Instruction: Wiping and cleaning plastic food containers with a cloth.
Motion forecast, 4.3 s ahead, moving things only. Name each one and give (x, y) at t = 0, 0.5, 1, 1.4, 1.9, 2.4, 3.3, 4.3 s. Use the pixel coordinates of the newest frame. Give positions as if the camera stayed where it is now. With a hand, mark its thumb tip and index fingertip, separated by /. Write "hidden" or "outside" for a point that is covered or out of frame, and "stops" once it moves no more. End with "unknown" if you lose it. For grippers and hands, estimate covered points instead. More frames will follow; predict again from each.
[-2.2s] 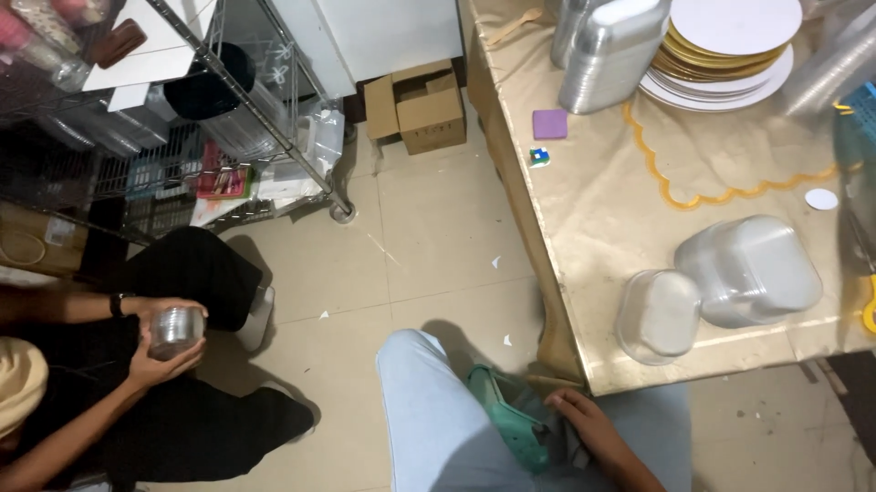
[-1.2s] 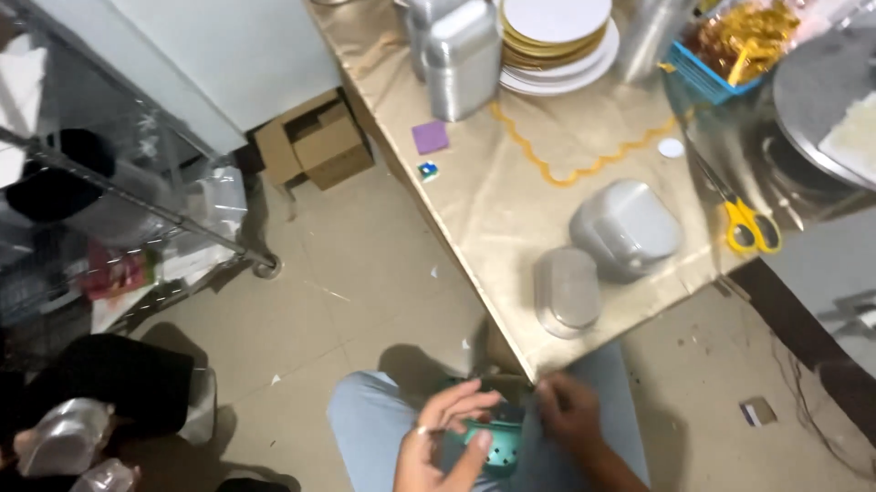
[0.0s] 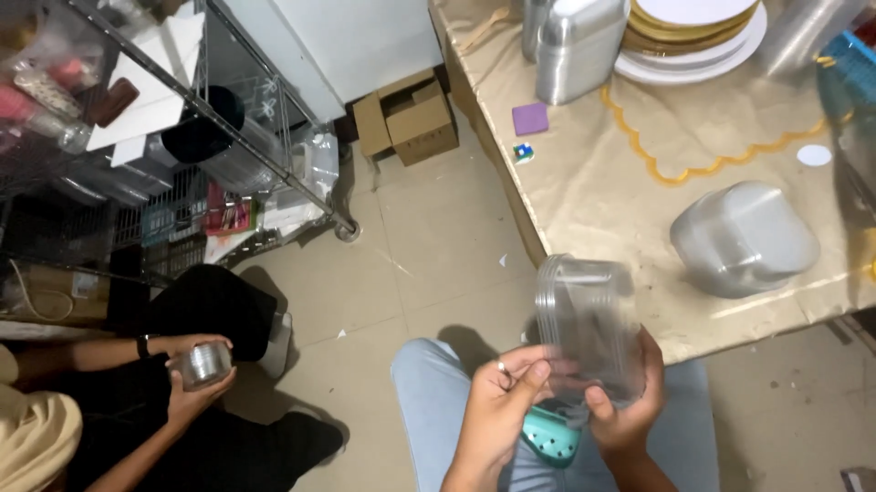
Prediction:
grey cloth: (582, 407) (597, 397) (663, 409) (666, 409) (600, 407) (601, 421) (605, 411) (607, 408)
stack of clear plastic containers: (589, 328) (607, 322) (685, 323) (667, 319) (593, 337) (598, 343) (588, 335) (576, 339)
clear plastic container: hidden (546, 323) (602, 330) (606, 296) (618, 296) stops
left hand: (544, 366)/(561, 353) (523, 359)/(538, 345) (562, 341)/(572, 336) (596, 336)/(591, 321) (554, 335)/(577, 324) (554, 342)/(582, 331) (555, 361)/(574, 349) (540, 358)/(559, 353)
right hand: (594, 388)/(639, 333) (632, 360)/(628, 336) (686, 371)/(708, 320) (684, 384)/(709, 327) (597, 382)/(633, 330) (621, 381)/(636, 342) (578, 371)/(602, 330) (570, 374)/(594, 329)

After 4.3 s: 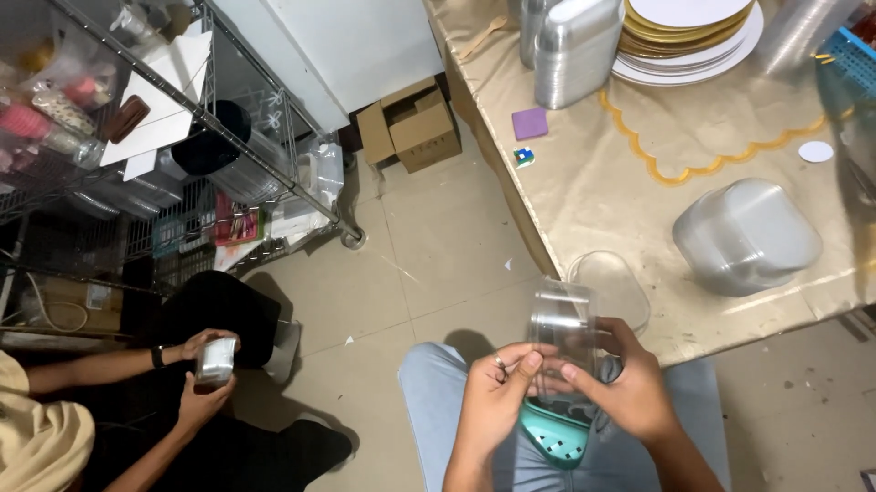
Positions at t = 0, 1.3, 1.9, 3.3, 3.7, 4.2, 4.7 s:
grey cloth: (605, 403) hidden (653, 319) (518, 304) (502, 311) (555, 351) (540, 354)
clear plastic container: (550, 335) (486, 324) (487, 329) (509, 332) (495, 336) (517, 334) (475, 334)
stack of clear plastic containers: (571, 335) (605, 291) stops
left hand: (535, 354)/(555, 349) (462, 338)/(477, 329) (459, 338)/(474, 329) (480, 362)/(513, 337) (457, 364)/(495, 341) (435, 373)/(498, 356) (402, 351)/(449, 359)
right hand: (566, 370)/(590, 325) (584, 316)/(641, 291) (636, 285)/(663, 263) (529, 340)/(521, 300) (523, 344)/(506, 305) (561, 321)/(551, 296) (554, 358)/(550, 334)

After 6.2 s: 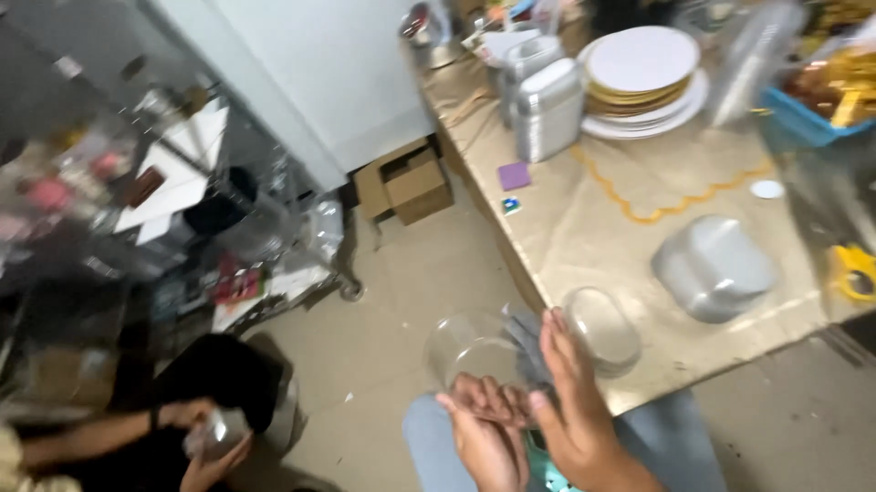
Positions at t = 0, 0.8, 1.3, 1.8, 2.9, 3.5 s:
grey cloth: (527, 348) (551, 355) (530, 389) (510, 421) hidden (498, 431)
clear plastic container: (475, 362) (513, 358) (485, 346) (461, 336) (462, 384) (473, 366)
left hand: (439, 393)/(483, 401) (470, 379)/(497, 378) unknown
right hand: (539, 390)/(545, 329) (550, 383)/(537, 344) (523, 353)/(540, 326) (519, 432)/(527, 385) (531, 371)/(519, 333) (512, 437)/(505, 387)

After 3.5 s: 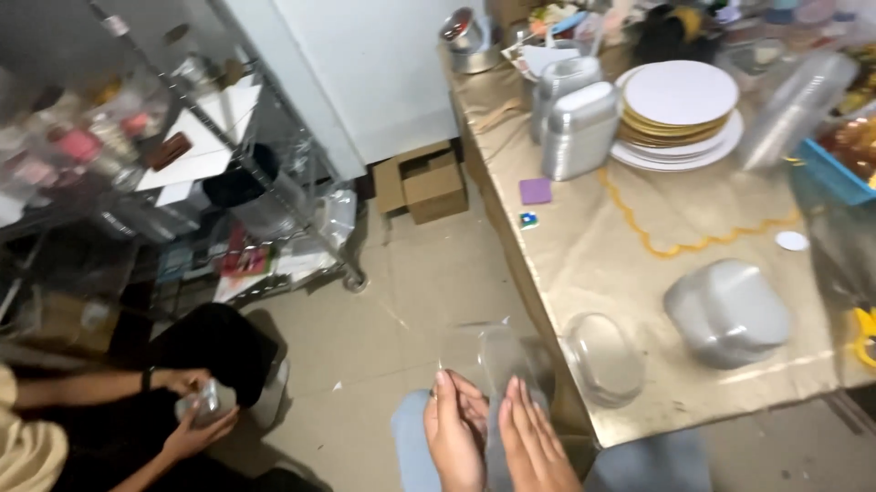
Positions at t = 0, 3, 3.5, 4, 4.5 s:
grey cloth: (501, 437) (582, 444) (590, 461) (577, 469) (565, 474)
clear plastic container: (482, 369) (570, 402) (569, 414) (565, 414) (556, 451)
right hand: (513, 445)/(514, 394) (553, 385)/(579, 338) (559, 401)/(585, 346) (551, 416)/(565, 364) (565, 418)/(540, 424)

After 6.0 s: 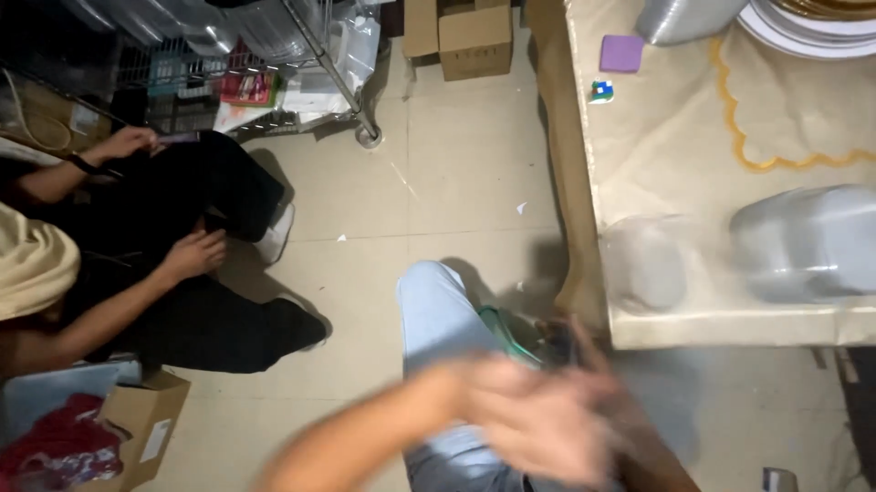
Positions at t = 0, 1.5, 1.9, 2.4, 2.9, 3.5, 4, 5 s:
grey cloth: (558, 347) (553, 398) (549, 388) (553, 392) (560, 395) stops
left hand: (501, 361)/(498, 349) (531, 371)/(535, 358) (429, 315)/(436, 311) (455, 328)/(457, 320) (298, 317)/(294, 301) (293, 308)/(263, 292) (258, 295)/(192, 301) (244, 291)/(146, 287)
right hand: (569, 324)/(547, 327) (544, 347)/(539, 346) (540, 343)/(537, 344) (542, 345)/(539, 342) (545, 347)/(543, 346) stops

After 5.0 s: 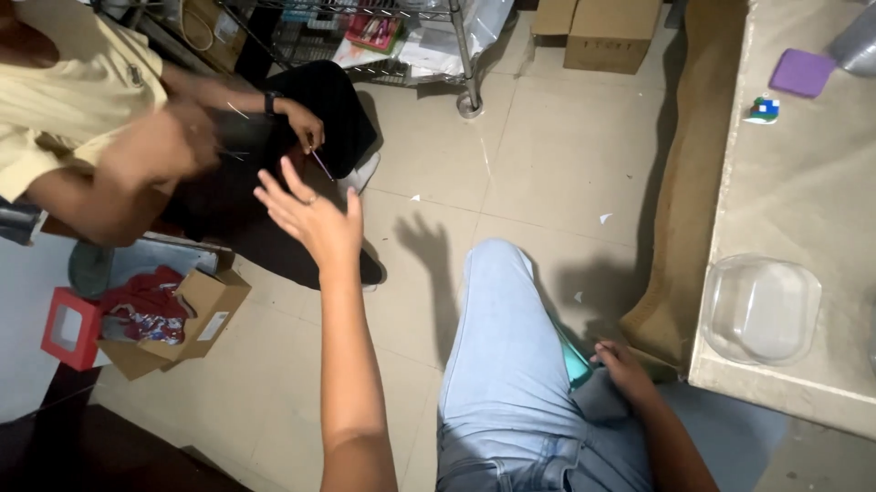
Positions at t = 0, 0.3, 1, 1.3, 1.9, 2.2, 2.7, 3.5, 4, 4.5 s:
grey cloth: (600, 396) (597, 393) (599, 398) (635, 351) (624, 306) (606, 306) (606, 287) (645, 306) (651, 308) (679, 288)
clear plastic container: (230, 130) (266, 161) (549, 235) (639, 252) (687, 297) hidden hidden (704, 262) (754, 256) (758, 273)
left hand: (354, 194)/(283, 161) (348, 198)/(328, 176) (516, 254)/(513, 229) (563, 247)/(539, 207) (601, 284)/(606, 259) (583, 272)/(590, 265) (598, 301)/(592, 260) (542, 266)/(557, 280) (565, 262)/(570, 298) (564, 263)/(570, 293)
right hand: (601, 347)/(594, 347) (601, 345)/(595, 342) (597, 348)/(597, 340) (663, 325)/(695, 296) (636, 258)/(635, 236) (620, 261)/(636, 234) (614, 281)/(630, 240) (649, 307)/(711, 245) (629, 307)/(743, 252) (690, 274)/(736, 228)

